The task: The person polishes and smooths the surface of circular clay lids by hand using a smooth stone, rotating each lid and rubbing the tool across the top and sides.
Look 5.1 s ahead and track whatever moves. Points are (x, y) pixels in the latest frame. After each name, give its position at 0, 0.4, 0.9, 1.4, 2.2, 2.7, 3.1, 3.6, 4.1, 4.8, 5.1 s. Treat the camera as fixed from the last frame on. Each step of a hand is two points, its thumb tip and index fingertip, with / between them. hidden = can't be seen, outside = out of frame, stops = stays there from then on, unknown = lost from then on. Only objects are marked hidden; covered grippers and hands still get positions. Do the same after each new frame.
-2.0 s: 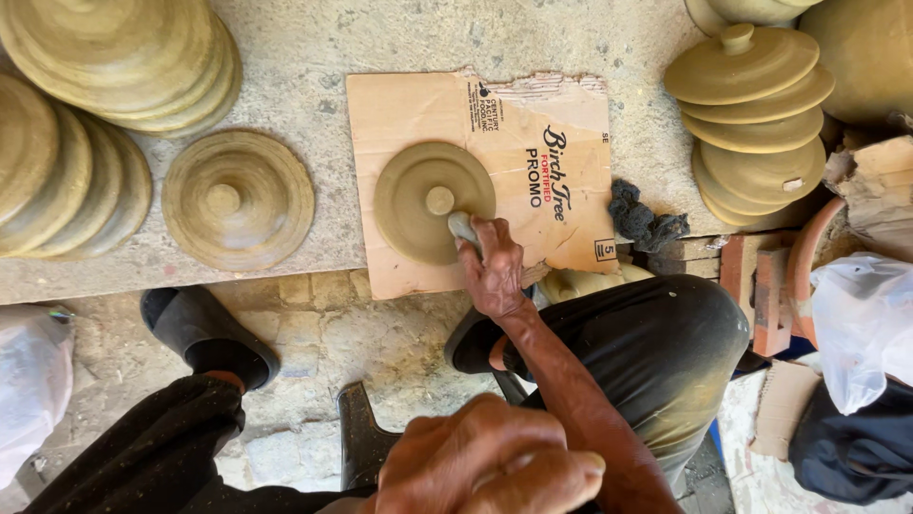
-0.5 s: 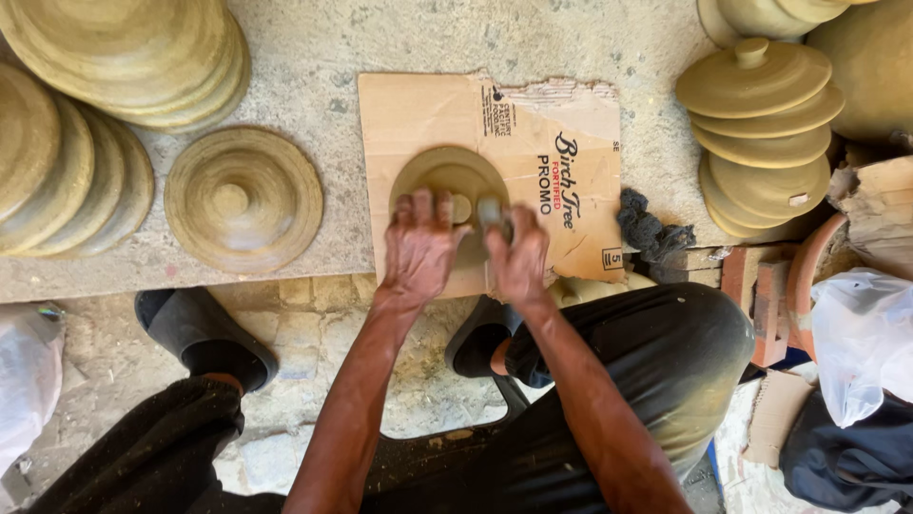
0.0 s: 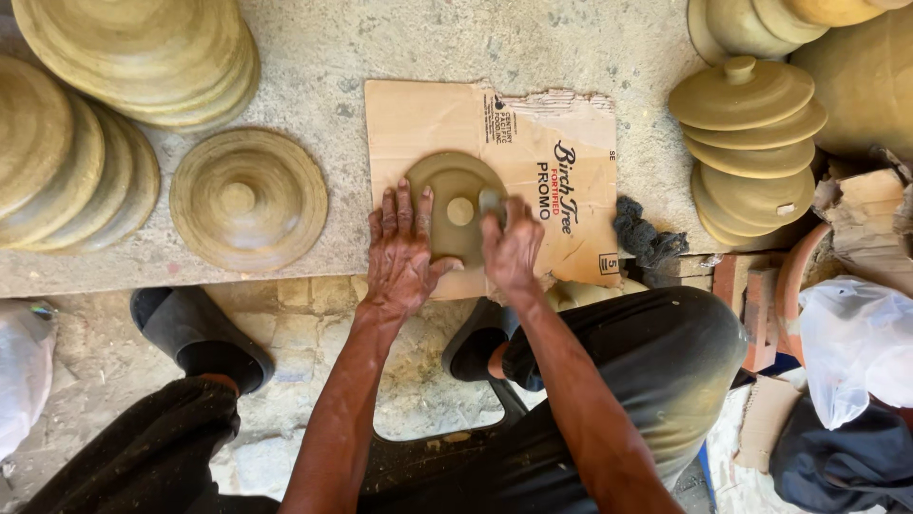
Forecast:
smooth gray polishing stone: (491, 206) (488, 212) (490, 234) (497, 226) (492, 232) (499, 227) (492, 236) (497, 217) (497, 231) (507, 219) (502, 224)
right hand: (493, 224)/(492, 223) (491, 217)/(501, 221) (490, 242)/(497, 244) (500, 226)/(508, 235) (494, 233)/(501, 237) (502, 227)/(511, 228) (498, 239)/(504, 241) (499, 221)/(505, 228) (497, 240)/(505, 242) (508, 231)/(514, 243) (504, 238)/(509, 246)

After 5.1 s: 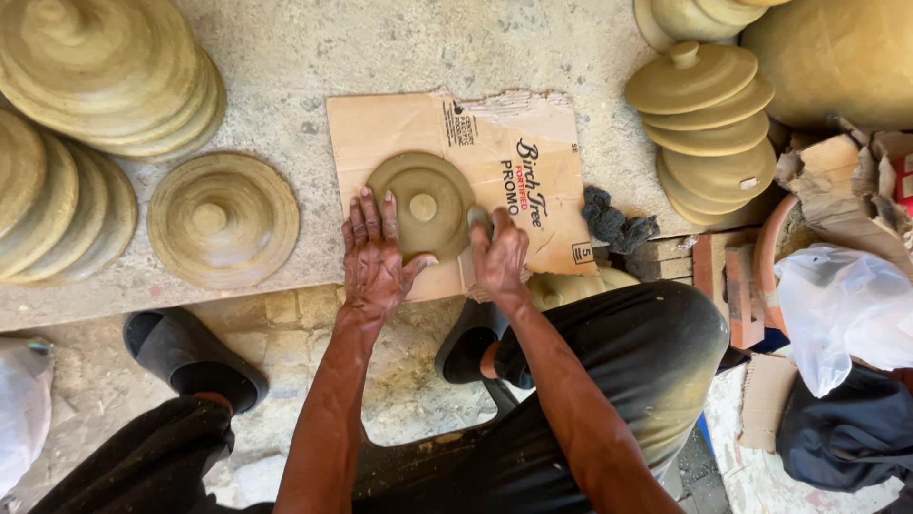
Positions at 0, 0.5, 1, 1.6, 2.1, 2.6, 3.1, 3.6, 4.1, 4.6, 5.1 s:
smooth gray polishing stone: (478, 221) (470, 244) (486, 216) (489, 223) (513, 219) (458, 234) (462, 216) (466, 239) (469, 230) (459, 250) (474, 227)
left hand: (438, 258)/(385, 197) (439, 258)/(385, 194) (437, 260)/(384, 197) (436, 262)/(382, 198) (432, 217)/(405, 195) (432, 235)/(407, 185) (432, 265)/(394, 182) stops
right hand: (482, 234)/(487, 242) (472, 247)/(482, 244) (490, 225)/(496, 235) (501, 217)/(503, 231) (529, 211)/(508, 212) (465, 229)/(468, 235) (463, 225)/(469, 226) (462, 246)/(481, 229) (462, 241)/(471, 239) (459, 258)/(468, 250) (471, 239)/(488, 238)

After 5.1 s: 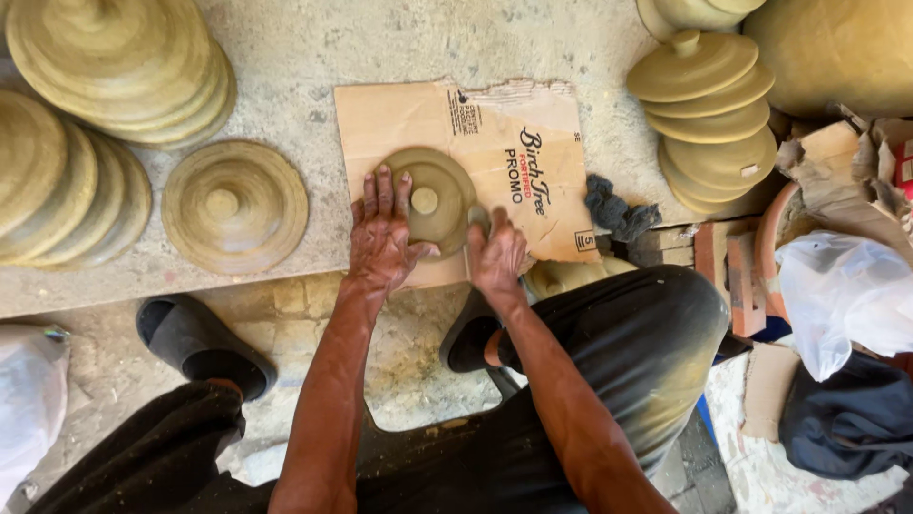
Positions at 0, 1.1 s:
smooth gray polishing stone: (478, 220) (480, 242)
right hand: (475, 232)/(491, 230) (480, 243)/(492, 249)

